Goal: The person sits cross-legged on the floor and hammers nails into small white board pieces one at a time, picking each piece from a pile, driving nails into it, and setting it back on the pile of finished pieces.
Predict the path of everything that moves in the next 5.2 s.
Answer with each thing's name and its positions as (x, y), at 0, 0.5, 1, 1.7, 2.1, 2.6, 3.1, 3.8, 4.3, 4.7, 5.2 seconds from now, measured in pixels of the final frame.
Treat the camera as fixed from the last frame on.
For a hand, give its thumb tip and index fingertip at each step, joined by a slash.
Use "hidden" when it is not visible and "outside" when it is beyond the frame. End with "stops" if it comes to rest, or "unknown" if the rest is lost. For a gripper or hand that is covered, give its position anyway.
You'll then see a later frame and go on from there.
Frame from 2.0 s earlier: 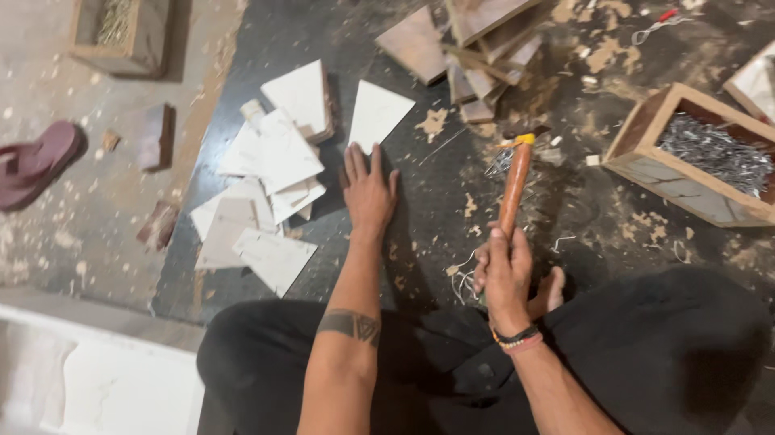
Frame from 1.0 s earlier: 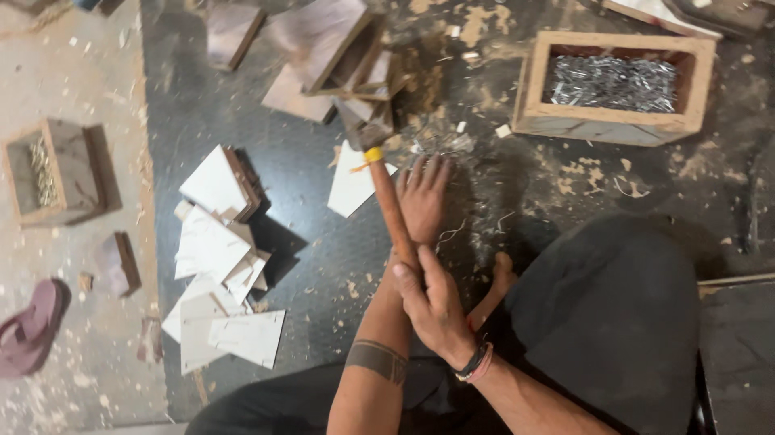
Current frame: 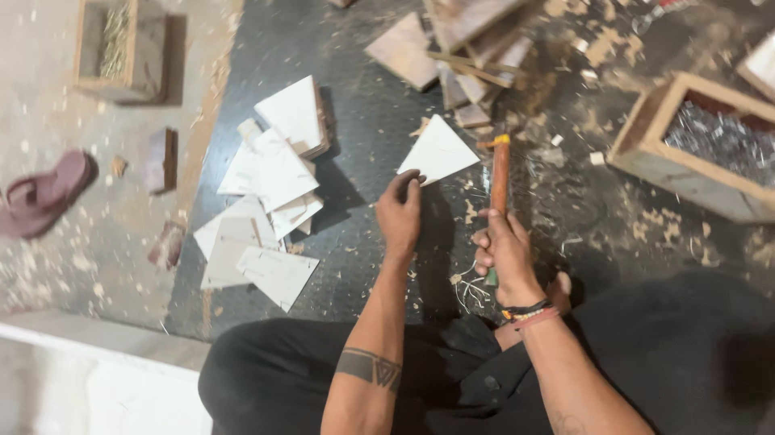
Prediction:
wooden-handled hammer: (499, 193) (469, 204) (498, 193) (483, 221) (488, 196) (515, 181) (491, 186) (440, 203) (424, 203) (419, 203) (468, 179)
white trapezoid board piece: (437, 152) (437, 152) (437, 152) (437, 152) (437, 152) (437, 152) (437, 152) (437, 152) (437, 152) (437, 152) (431, 185)
left hand: (417, 181)/(416, 171) (420, 173)/(416, 164) (434, 175)/(432, 168) (433, 173)/(432, 166) (433, 175)/(428, 162) (475, 205)/(473, 192) (382, 169)/(383, 162) (389, 178)/(386, 170) (390, 179)/(387, 170) (391, 178)/(389, 171) (391, 174)/(394, 169)
right hand: (493, 212)/(482, 215) (473, 227)/(461, 232) (487, 244)/(482, 235) (474, 255)/(483, 246) (484, 241)/(483, 237) (501, 229)/(494, 225) (478, 234)/(476, 227) (443, 245)/(446, 234) (437, 242)/(445, 232) (437, 242)/(445, 229) (465, 225)/(462, 224)

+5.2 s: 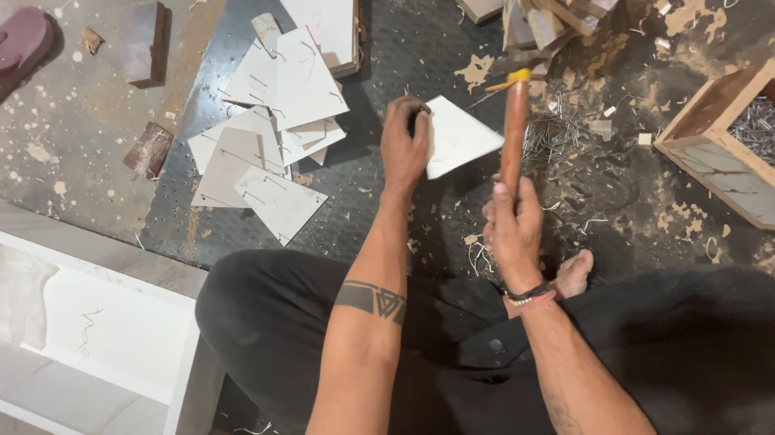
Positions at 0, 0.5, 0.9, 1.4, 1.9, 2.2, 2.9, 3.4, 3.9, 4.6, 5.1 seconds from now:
wooden-handled hammer: (513, 135) (531, 134) (536, 136) (546, 135) (606, 143) (551, 137) (521, 150) (504, 148) (488, 129) (492, 130) (531, 115)
white trapezoid board piece: (458, 137) (479, 120) (434, 95) (446, 101) (446, 101) (446, 101) (424, 82) (419, 87) stops
left hand: (421, 115)/(424, 110) (477, 149)/(447, 105) (413, 128)/(403, 99) (410, 117)/(406, 87) (496, 163)/(501, 154) (478, 148)/(466, 139) (426, 99)/(429, 83) (451, 84)/(447, 75) (453, 88)/(449, 78) (453, 92)/(450, 81) (486, 143)/(487, 131)
right hand: (498, 185)/(493, 183) (510, 179)/(501, 174) (516, 180)/(505, 177) (522, 179)/(514, 175) (565, 179)/(557, 173) (531, 178)/(518, 172) (503, 184)/(495, 183) (494, 186)/(482, 187) (485, 177)/(496, 163) (485, 177)/(494, 165) (508, 173)/(503, 170)

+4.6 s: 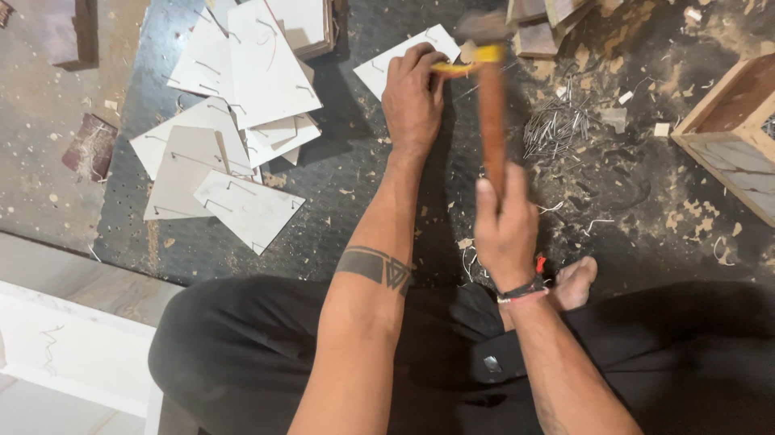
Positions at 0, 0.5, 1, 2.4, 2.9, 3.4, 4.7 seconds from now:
wooden-handled hammer: (492, 123) (539, 108) (511, 119) (490, 137) (478, 140) (471, 157) (515, 141)
white trapezoid board piece: (404, 60) (404, 60) (404, 60) (404, 60) (404, 60) (404, 60) outside
left hand: (446, 71)/(442, 57) (483, 133)/(485, 119) (497, 151)/(489, 139) (411, 111)/(410, 105) (415, 113)/(412, 106) (419, 114)/(415, 106) (372, 60)/(363, 49)
right hand: (483, 178)/(493, 163) (509, 176)/(502, 170) (498, 196)/(497, 178) (469, 186)/(470, 177) (463, 195)/(466, 187) (465, 220)/(476, 201) (494, 187)/(493, 186)

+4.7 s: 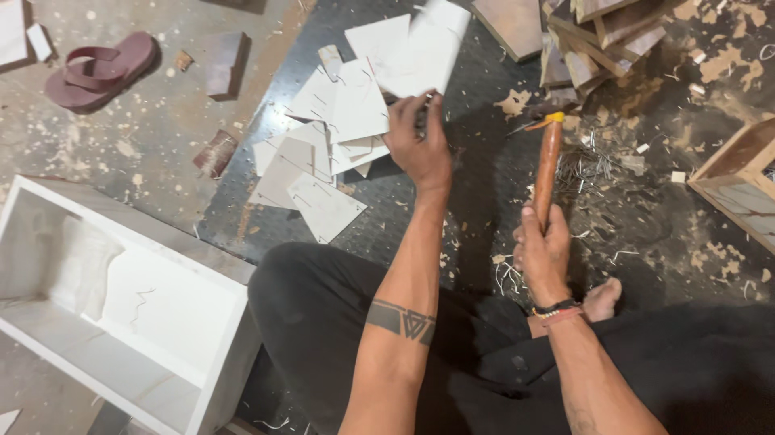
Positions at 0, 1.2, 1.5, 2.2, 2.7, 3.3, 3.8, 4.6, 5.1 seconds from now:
wooden-handled hammer: (546, 173) (556, 167) (555, 160) (560, 159) (594, 164) (643, 158) (629, 170) (571, 196) (554, 197)
white trapezoid board piece: (430, 48) (394, 54) stops
white trapezoid board piece: (379, 45) (379, 45) (376, 37) (496, 80) (509, 164) (501, 149) (491, 145) stops
stack of white board pieces: (381, 52) (381, 52) (376, 45) (489, 89) (476, 90) stops
left hand: (437, 100)/(432, 93) (445, 60)/(403, 33) (401, 58)/(337, 36) (480, 126)/(474, 57) (489, 203)/(491, 145) (482, 180)/(481, 140) (542, 180)/(542, 174) (497, 170)/(499, 161) (504, 174)/(506, 166)
right hand: (526, 209)/(526, 211) (524, 205)/(525, 201) (522, 202)/(520, 197) (525, 202)/(526, 196) (550, 205)/(554, 195) (595, 206)/(596, 197) (587, 209)/(588, 200) (544, 237)/(542, 231) (532, 239)/(531, 231)

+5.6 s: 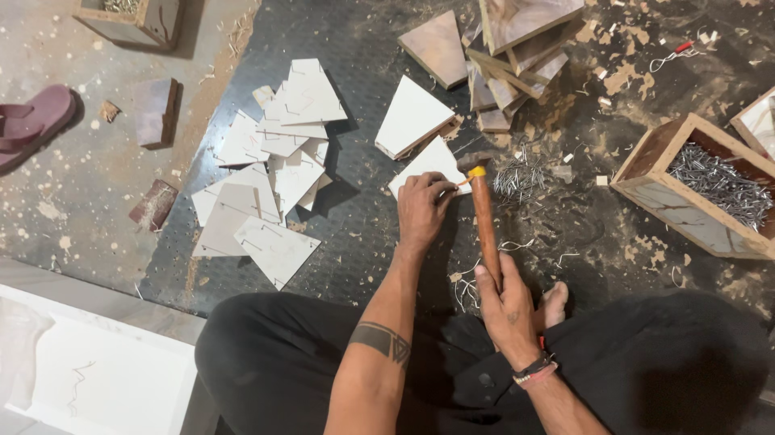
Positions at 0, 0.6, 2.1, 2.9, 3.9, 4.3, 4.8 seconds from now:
wooden-handled hammer: (486, 225) (481, 233) (555, 209) (522, 209) (459, 229) (453, 233) (468, 223)
left hand: (453, 194)/(453, 186) (453, 194)/(453, 183) (497, 213)/(496, 205) (419, 191)/(415, 178) (419, 198)/(416, 189) stops
right hand: (479, 269)/(485, 257) (481, 274)/(491, 260) (528, 253)/(521, 247) (506, 256)/(498, 247) (465, 275)/(475, 256) (464, 280)/(470, 266) (471, 271)/(472, 266)

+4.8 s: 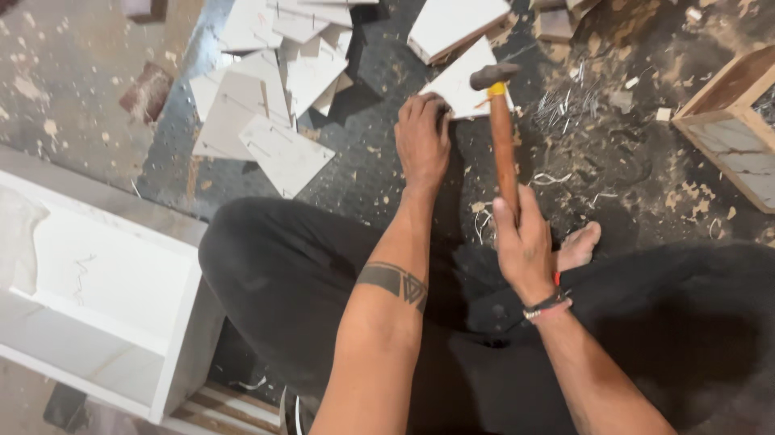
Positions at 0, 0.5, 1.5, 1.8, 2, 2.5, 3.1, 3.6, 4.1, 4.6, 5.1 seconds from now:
wooden-handled hammer: (504, 147) (496, 152) (594, 127) (592, 129) (582, 131) (569, 128) (562, 120) (514, 104) (526, 95) (518, 102) (530, 98)
left hand: (447, 115)/(444, 106) (447, 115)/(443, 106) (533, 135)/(532, 126) (466, 64)/(463, 45) (474, 59)/(475, 46) (473, 54)/(474, 44) (471, 55)/(470, 46) (471, 57)/(469, 45) stops
right hand: (499, 201)/(500, 197) (495, 202)/(502, 193) (552, 188)/(548, 175) (553, 188)/(545, 176) (546, 189)/(538, 179) (537, 189)/(529, 179) (534, 179)/(526, 171) (510, 155)/(519, 143) (518, 149)/(519, 144) (513, 148)/(513, 151) (514, 154)/(518, 151)

